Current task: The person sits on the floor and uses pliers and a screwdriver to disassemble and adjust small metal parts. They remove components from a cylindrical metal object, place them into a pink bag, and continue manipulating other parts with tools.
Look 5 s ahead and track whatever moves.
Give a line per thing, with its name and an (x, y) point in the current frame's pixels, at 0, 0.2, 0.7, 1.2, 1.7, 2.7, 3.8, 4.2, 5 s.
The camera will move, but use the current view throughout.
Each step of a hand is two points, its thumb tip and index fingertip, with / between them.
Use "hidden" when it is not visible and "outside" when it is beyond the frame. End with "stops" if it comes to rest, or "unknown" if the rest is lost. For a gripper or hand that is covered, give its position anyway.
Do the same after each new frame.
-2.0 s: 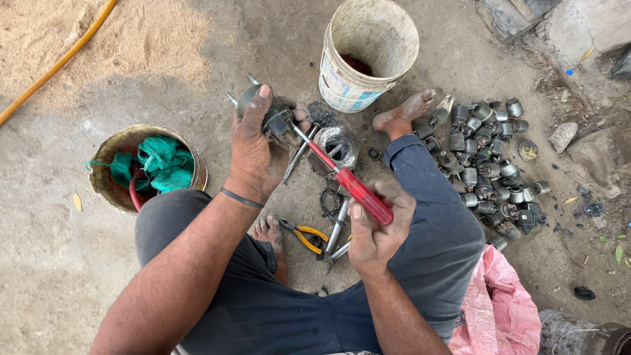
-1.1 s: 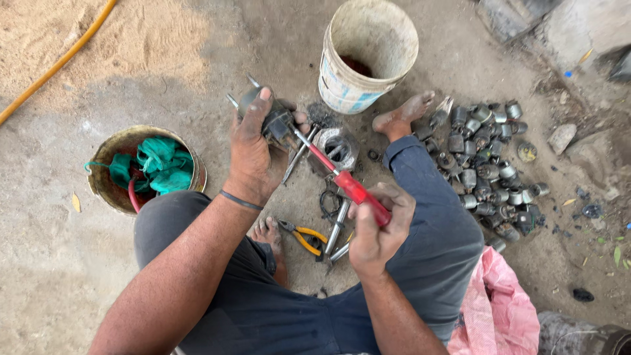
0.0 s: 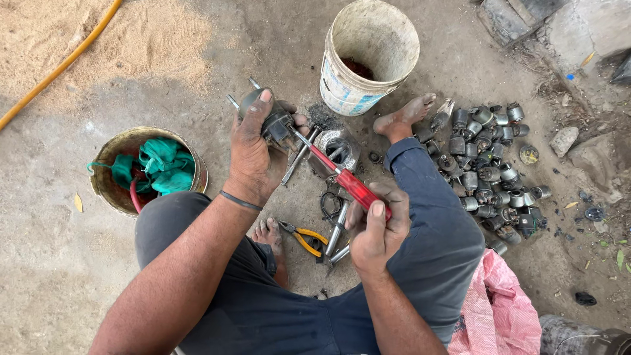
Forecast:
red-handled screwdriver: (344, 177) (344, 179) (343, 176) (346, 187) (333, 205) (359, 195) (367, 188) (355, 184) (319, 199)
metal cylinder housing with two studs: (256, 107) (257, 107) (255, 106) (274, 112) (324, 150) (312, 145) (301, 125) (308, 118) (277, 107)
round black end cap: (280, 127) (281, 127) (279, 127) (293, 142) (302, 153) (320, 175) (314, 146) (309, 148) hidden
left hand: (263, 95)/(268, 96) (265, 93)/(269, 96) (262, 94)/(265, 93) (298, 113)/(284, 83) (354, 176)/(339, 110) (325, 148)/(325, 107) (292, 123)/(304, 101) (304, 115)/(308, 112) (291, 106)/(293, 103)
right hand: (372, 205)/(377, 187) (366, 208)/(377, 189) (369, 203)/(370, 185) (355, 204)/(361, 183) (344, 216)/(340, 201) (331, 200)/(330, 193) (342, 192)/(342, 190) (343, 190)/(351, 190) (327, 219)/(327, 191)

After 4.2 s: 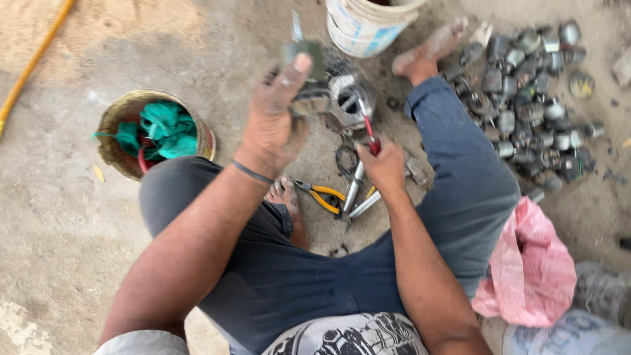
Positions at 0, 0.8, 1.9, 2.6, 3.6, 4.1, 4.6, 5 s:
red-handled screwdriver: (371, 136) (328, 156) (327, 149) (356, 135) (358, 125) (358, 129) stops
metal cylinder housing with two studs: (306, 63) (270, 53) stops
round black end cap: (311, 100) hidden (297, 79) (297, 79) (293, 82) (296, 82) stops
left hand: (299, 59)/(306, 55) (285, 49)/(289, 46) (278, 35)/(279, 43) (284, 45)/(276, 42) (283, 51)/(273, 51) stops
right hand: (358, 144)/(367, 143) (338, 177)/(336, 147) (338, 171)/(334, 143) (389, 157)/(383, 132) (384, 154)/(388, 135) (391, 151)/(393, 134) (398, 150)/(395, 140) (387, 154)/(401, 136)

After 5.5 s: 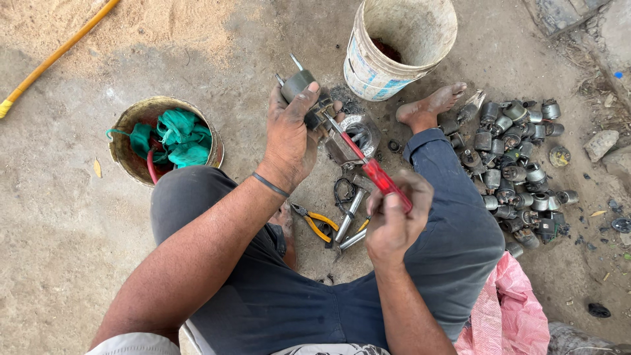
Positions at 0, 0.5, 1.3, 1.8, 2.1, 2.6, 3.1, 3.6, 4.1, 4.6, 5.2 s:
red-handled screwdriver: (369, 165) (370, 163) (369, 165) (380, 164) (382, 160) (381, 161) (371, 165) (368, 161) (367, 163) (376, 161) (372, 164)
round black end cap: (317, 112) (317, 112) (318, 113) (330, 115) (331, 111) (331, 109) (319, 111) (318, 111) (317, 110) (329, 109) (321, 110)
left hand: (313, 89)/(303, 83) (313, 87)/(303, 83) (315, 87)/(305, 81) (327, 88)/(311, 79) (329, 85)/(316, 80) (328, 82)/(314, 79) (317, 86)/(305, 81) (316, 87)/(305, 82) (314, 86)/(303, 79) (324, 83)/(312, 77) (320, 83)/(309, 79)
right hand: (394, 193)/(405, 176) (396, 192)/(401, 175) (402, 191)/(404, 176) (403, 191)/(411, 182) (402, 191)/(415, 176) (400, 192)/(409, 173) (400, 192)/(400, 177) (401, 190)/(396, 176) (403, 188)/(394, 179) (408, 180)/(400, 172) (391, 198)/(405, 180)

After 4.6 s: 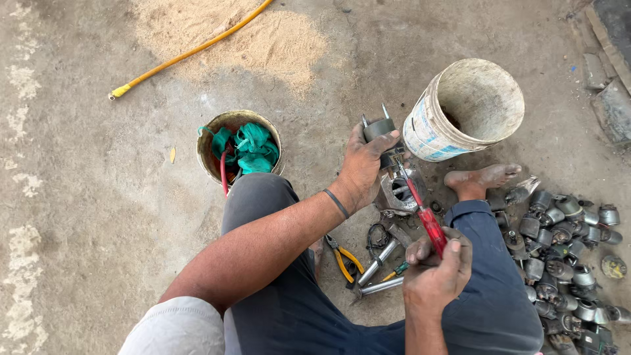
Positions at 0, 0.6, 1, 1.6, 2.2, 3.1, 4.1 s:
red-handled screwdriver: (424, 213) (426, 210) (428, 210) (428, 208) (408, 223) (449, 222) (388, 224)
metal cylinder housing with two studs: (380, 133) (374, 131) (373, 131) (370, 128) (400, 142) (425, 177) (403, 153)
round black end cap: (391, 156) (384, 154) (383, 156) (380, 152) hidden hidden (403, 177)
left hand: (395, 132)/(384, 125) (391, 132)/(380, 127) (388, 132)/(377, 125) (384, 130)/(374, 123) (415, 155)/(411, 122) (441, 191)/(437, 161) (397, 140)/(414, 147)
right hand: (452, 239)/(446, 230) (433, 251)/(451, 238) (439, 245)/(446, 235) (421, 240)/(439, 228) (384, 236)/(386, 226) (424, 208)/(427, 211) (372, 228)/(375, 230)

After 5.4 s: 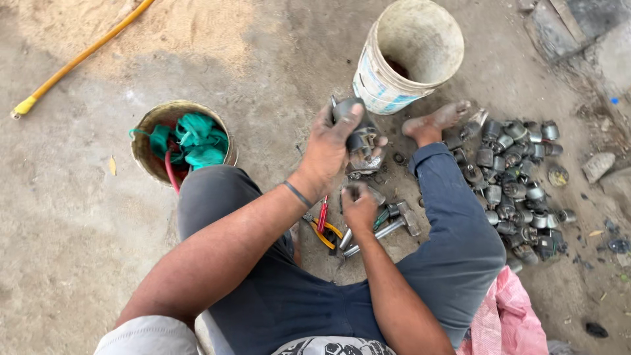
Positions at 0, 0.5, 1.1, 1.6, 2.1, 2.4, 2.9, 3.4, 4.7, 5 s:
metal cylinder housing with two studs: (350, 116) (360, 126) (362, 133) (383, 144) (386, 175) (375, 172) (353, 145) (350, 138) hidden hidden
round black end cap: (362, 142) (363, 155) (363, 160) (379, 170) (365, 207) (356, 204) (366, 188) (379, 184) stops
left hand: (355, 104)/(357, 105) (372, 123)/(369, 115) (367, 124)/(370, 118) (392, 156)/(388, 130) (397, 207)/(403, 176) (393, 199)/(384, 178) (374, 124)/(360, 130) (362, 150)/(346, 136) (361, 153)/(361, 152) (380, 158)/(363, 164)
right hand: (342, 187)/(348, 185) (360, 172)/(374, 171) (360, 182)/(373, 182) (364, 181)/(383, 159) (340, 212)/(350, 186) (328, 205)/(344, 179) (336, 189)/(360, 175) (347, 183)/(376, 170) (346, 183)/(377, 169) (350, 187)/(382, 167)

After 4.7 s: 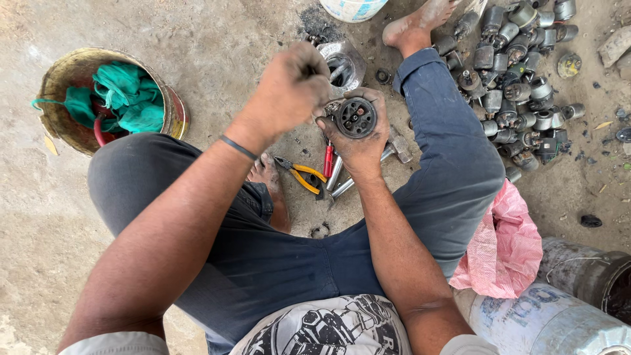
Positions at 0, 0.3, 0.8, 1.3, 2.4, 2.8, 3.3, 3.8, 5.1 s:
round black end cap: (356, 117) (358, 115) (368, 106) (406, 106) (520, 200) (547, 222) (518, 183) (351, 149) (332, 108)
left hand: (324, 83)/(324, 82) (350, 85)/(331, 95) (357, 85)/(346, 98) (347, 74)/(339, 97) (352, 119)/(338, 123) (343, 120)/(334, 119) (327, 116)/(316, 108) (344, 159)/(355, 135) (334, 112)/(331, 108)
right hand: (315, 123)/(349, 99) (318, 128)/(355, 96) (331, 115)/(367, 85) (368, 105)/(405, 80) (537, 258)/(552, 240) (522, 220)/(554, 210) (465, 176)/(523, 163) (318, 161)/(362, 122) (411, 226)/(442, 221)

